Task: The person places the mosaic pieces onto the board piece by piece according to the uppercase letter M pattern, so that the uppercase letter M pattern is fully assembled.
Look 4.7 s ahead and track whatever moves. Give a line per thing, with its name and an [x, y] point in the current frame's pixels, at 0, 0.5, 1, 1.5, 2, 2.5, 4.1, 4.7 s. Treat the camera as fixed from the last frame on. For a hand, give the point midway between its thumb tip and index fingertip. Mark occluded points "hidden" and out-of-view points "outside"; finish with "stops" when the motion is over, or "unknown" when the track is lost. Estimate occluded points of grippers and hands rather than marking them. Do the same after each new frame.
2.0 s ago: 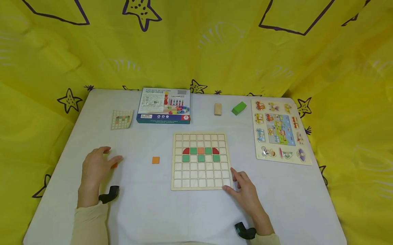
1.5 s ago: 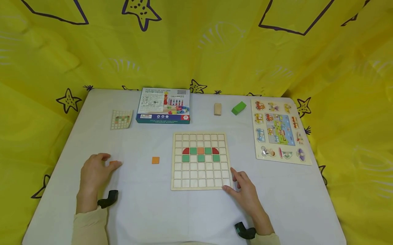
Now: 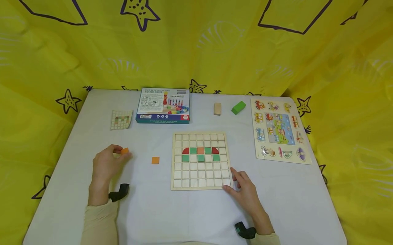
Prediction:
orange square mosaic tile: [125, 151] [144, 147] [163, 148] [178, 155] [185, 161] [185, 165] stops
left hand: [127, 152] [147, 149] [166, 151] [182, 158] [190, 165] [190, 167] [168, 155] [159, 161]

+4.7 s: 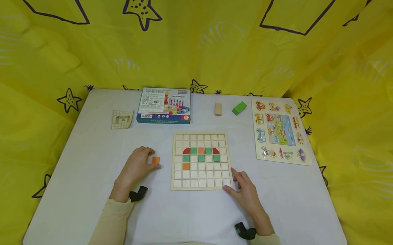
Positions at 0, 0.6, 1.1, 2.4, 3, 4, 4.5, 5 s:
orange square mosaic tile: [156, 160] [156, 160] [162, 151] [206, 157] [216, 163] [218, 165] stops
left hand: [159, 161] [157, 161] [163, 153] [208, 157] [218, 165] stops

